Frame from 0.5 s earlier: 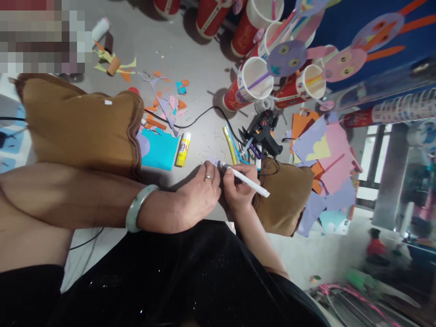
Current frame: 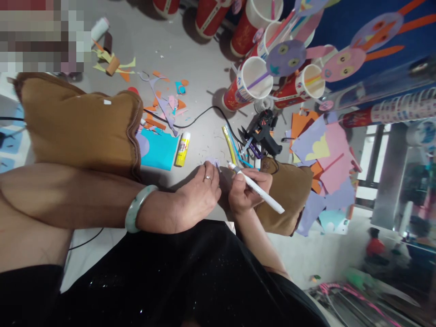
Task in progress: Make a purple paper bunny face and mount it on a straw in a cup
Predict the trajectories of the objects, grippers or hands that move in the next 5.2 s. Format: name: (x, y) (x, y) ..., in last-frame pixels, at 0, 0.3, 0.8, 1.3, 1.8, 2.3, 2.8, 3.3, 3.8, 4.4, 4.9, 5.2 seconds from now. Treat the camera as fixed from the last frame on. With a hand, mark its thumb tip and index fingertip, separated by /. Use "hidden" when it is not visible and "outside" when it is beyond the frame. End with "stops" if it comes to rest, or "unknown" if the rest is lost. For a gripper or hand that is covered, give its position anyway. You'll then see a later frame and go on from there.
white marker pen: (258, 189) (259, 192) (259, 191) (252, 186) (246, 186) (247, 181) (242, 185) stops
left hand: (212, 191)/(211, 181) (213, 192)/(211, 183) (215, 196)/(213, 186) (209, 189)/(211, 178) (206, 187)/(213, 178) (209, 189)/(209, 183) (210, 188)/(221, 176) stops
right hand: (236, 175)/(242, 173) (237, 176)/(245, 175) (237, 176)/(243, 175) (232, 173)/(237, 170) (225, 175)/(231, 171) (228, 171)/(232, 165) (223, 174)/(226, 172) (223, 174)/(229, 168) (221, 174)/(226, 168) stops

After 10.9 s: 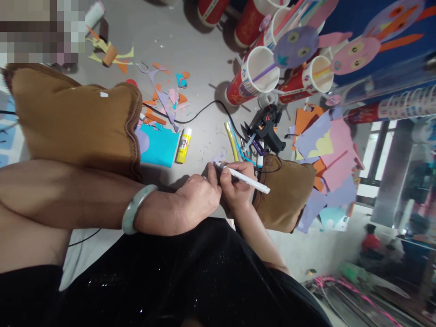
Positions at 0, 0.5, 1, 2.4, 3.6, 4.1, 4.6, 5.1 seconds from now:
white marker pen: (244, 178) (246, 178) (246, 178) (245, 178) (248, 179) (248, 179) (253, 182) (248, 180)
left hand: (213, 186)/(222, 171) (212, 185)/(219, 172) (210, 185)/(220, 173) (213, 187)/(218, 174) (212, 187)/(216, 175) (212, 187)/(216, 175) (212, 187)/(211, 180) (211, 188)/(215, 176)
right hand: (223, 168)/(225, 168) (225, 167)/(227, 167) (224, 168)/(226, 169) (225, 167)/(226, 167) (227, 168)/(229, 170) (227, 169)/(229, 170) (230, 169)/(235, 168) (226, 168)/(230, 166)

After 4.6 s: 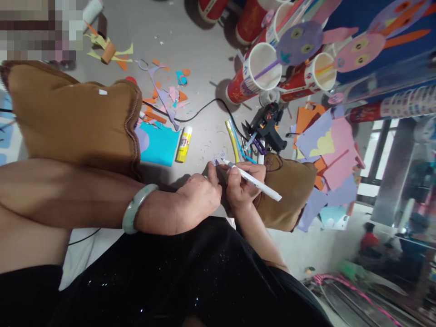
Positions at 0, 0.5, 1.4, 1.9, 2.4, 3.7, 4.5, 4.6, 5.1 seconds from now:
white marker pen: (253, 181) (249, 179) (249, 179) (249, 179) (248, 178) stops
left hand: (213, 186)/(211, 179) (212, 187)/(215, 175) (213, 186)/(219, 173) (211, 187)/(221, 174) (211, 187)/(221, 174) (215, 187)/(222, 175) (210, 186)/(221, 172) (210, 186)/(219, 172) (209, 187)/(218, 174)

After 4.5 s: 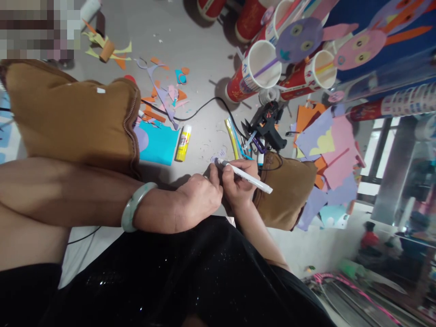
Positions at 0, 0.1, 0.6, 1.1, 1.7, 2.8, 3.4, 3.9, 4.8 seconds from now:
white marker pen: (247, 176) (245, 175) (245, 176) (253, 183) (256, 184) (294, 192) (288, 189) (284, 192) (259, 222)
white marker cap: hidden hidden hidden hidden hidden (235, 169) (233, 170) (241, 178) hidden
left hand: (210, 185)/(221, 171) (210, 185)/(219, 171) (209, 186)/(217, 173) (211, 187)/(215, 178) (211, 186)/(216, 176) (229, 178)/(227, 176) (229, 180)/(226, 179) (256, 184)/(235, 187) (265, 226)/(235, 221)
right hand: (226, 165)/(228, 166) (226, 164)/(228, 166) (225, 164)/(228, 166) (229, 169)/(234, 170) (232, 170)/(237, 170) (285, 180)/(277, 182) (273, 179)/(270, 183) (275, 188)/(267, 181) (258, 223)/(255, 221)

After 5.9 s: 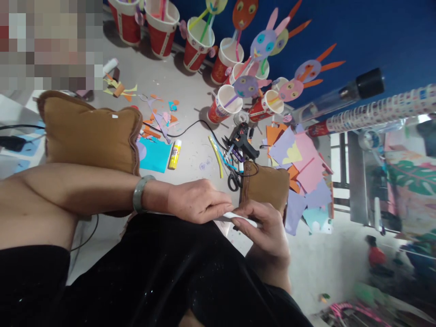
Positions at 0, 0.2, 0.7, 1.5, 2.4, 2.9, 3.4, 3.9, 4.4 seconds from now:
white marker pen: (237, 217) (237, 217) (240, 199) (236, 198) (278, 167) (270, 166) stops
white marker cap: hidden hidden (221, 187) (221, 190) (271, 154) (266, 152) stops
left hand: (233, 210)/(215, 213) (233, 207)/(215, 211) (238, 170)/(233, 186) (231, 177)/(231, 188) (231, 208)/(227, 194) (204, 216)/(202, 214) (204, 214)/(199, 214) (204, 205)/(200, 211) (215, 200)/(212, 204)
right hand: (230, 217)/(236, 222) (229, 216)/(234, 222) (238, 201)/(239, 200) (235, 199)/(231, 200) (278, 172)/(277, 169) (246, 168)/(246, 162) (213, 162)/(210, 162) (209, 161)/(207, 162) (216, 157)/(216, 160)

